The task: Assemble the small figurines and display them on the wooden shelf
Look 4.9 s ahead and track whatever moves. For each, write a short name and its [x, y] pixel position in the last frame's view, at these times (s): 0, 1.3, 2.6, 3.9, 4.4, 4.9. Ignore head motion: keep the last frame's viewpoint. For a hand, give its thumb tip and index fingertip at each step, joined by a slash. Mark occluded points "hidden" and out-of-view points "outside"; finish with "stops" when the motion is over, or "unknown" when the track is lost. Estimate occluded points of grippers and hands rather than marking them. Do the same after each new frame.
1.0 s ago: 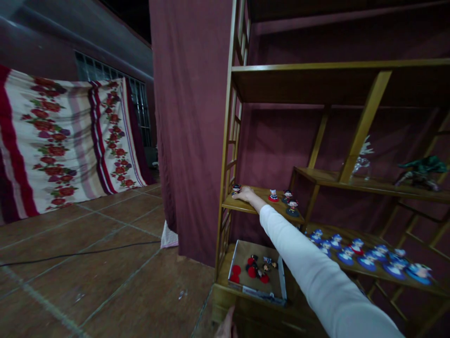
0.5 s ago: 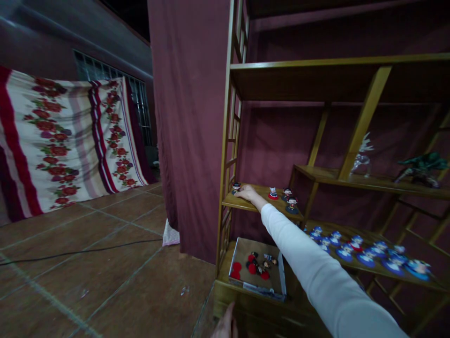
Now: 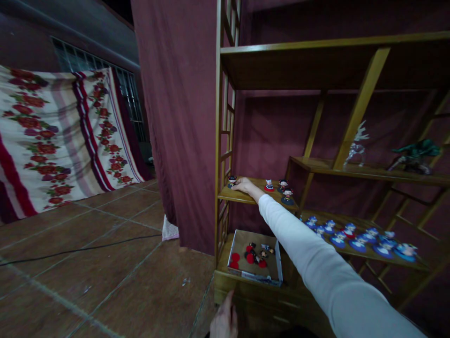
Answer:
black-haired figurine with red buns: [257, 259] [257, 259] hidden [273, 238] [271, 239] [268, 240]
left hand: [230, 311]/[233, 292] [252, 263]/[252, 265] [241, 250]/[242, 249] [248, 255]/[250, 248] [252, 256]/[251, 250] [254, 250]/[254, 248]
right hand: [232, 189]/[234, 188] [270, 252]/[267, 250] unknown

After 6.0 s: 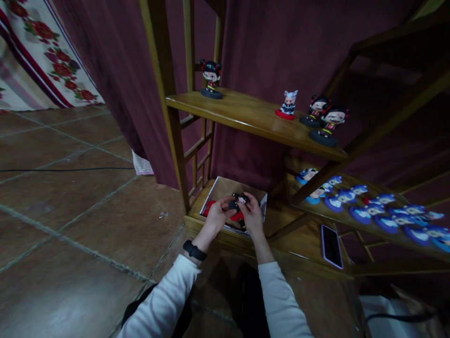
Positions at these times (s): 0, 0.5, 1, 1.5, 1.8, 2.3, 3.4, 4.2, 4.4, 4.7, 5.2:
black-haired figurine with red buns: [240, 200] [241, 200] [240, 202] [238, 204] [235, 202] [233, 203] [232, 203] [233, 207] [233, 207] [237, 204] [244, 207]
dark round base: [231, 206] [233, 204] [234, 210] [233, 214] [233, 211] [231, 212] [230, 213] [232, 215] [231, 215] [234, 212] hidden
left hand: [237, 212]/[234, 199] [238, 211]/[232, 203] [233, 210]/[231, 205] [232, 210]/[231, 208] [231, 208]/[230, 205] [232, 207]/[231, 205] [230, 208]/[228, 207] [231, 210]/[229, 207] [231, 209]/[231, 208] [232, 208]/[235, 205] [235, 213]/[239, 206]
right hand: [240, 204]/[244, 194] [242, 205]/[242, 194] [240, 208]/[239, 196] [237, 211]/[236, 200] [238, 208]/[241, 193] [233, 209]/[231, 204] [233, 211]/[231, 204] [233, 214]/[232, 208] [233, 214]/[232, 207] [235, 211]/[237, 203] [242, 214]/[244, 204]

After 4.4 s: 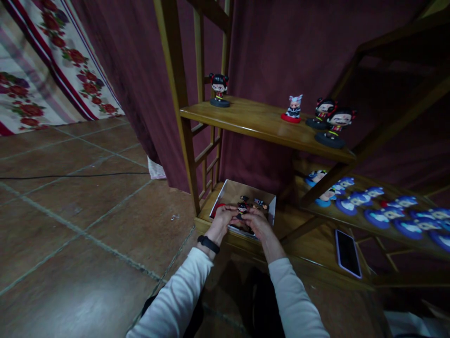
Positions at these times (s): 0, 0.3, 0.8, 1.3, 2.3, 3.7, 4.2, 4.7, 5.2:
black-haired figurine with red buns: [241, 209] [245, 206] [253, 210] [255, 214] [245, 207] [237, 236] [234, 270] [227, 270] [231, 272]
dark round base: [240, 217] [242, 214] hidden hidden [244, 215] [236, 247] [233, 285] [226, 284] [230, 288]
left hand: [240, 211]/[239, 210] [240, 210]/[243, 207] [244, 215]/[247, 208] [246, 216]/[249, 212] [247, 212]/[243, 209] [240, 243]/[235, 237] [237, 283]/[230, 274] [231, 281]/[224, 276] [231, 279]/[227, 272]
right hand: [242, 216]/[241, 209] [244, 213]/[246, 205] [250, 216]/[252, 206] [250, 219]/[253, 208] [244, 212]/[242, 209] [236, 241]/[237, 241] [233, 282]/[237, 282] [227, 282]/[231, 279] [241, 287]/[238, 275]

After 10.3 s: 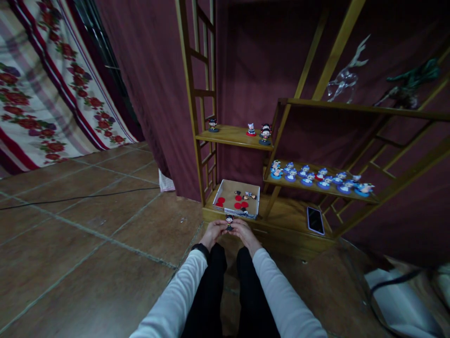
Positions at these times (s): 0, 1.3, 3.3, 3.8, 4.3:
black-haired figurine with red buns: [229, 222] [228, 222] hidden [204, 127] [205, 127]
dark round base: [229, 229] [226, 230] hidden [205, 136] [206, 136]

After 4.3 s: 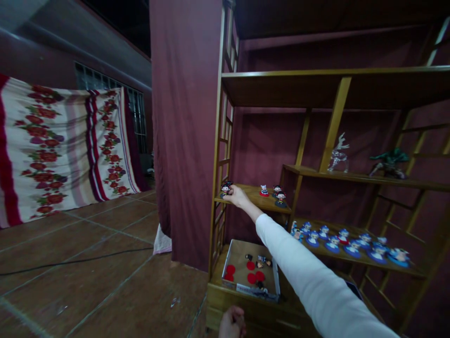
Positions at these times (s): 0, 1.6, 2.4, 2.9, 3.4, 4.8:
red round base: [252, 278] [252, 278] [252, 278] [252, 278] [252, 278] [243, 262]
left hand: [248, 314]/[242, 316] [249, 317]/[245, 320] [241, 261]/[239, 262] [244, 254]/[243, 255] [249, 268]/[250, 265] [242, 252]/[248, 251]
right hand: [223, 198]/[225, 192] [231, 193]/[232, 190] [269, 267]/[267, 266] [260, 281]/[262, 276] [266, 270]/[264, 269] [265, 261]/[263, 258]

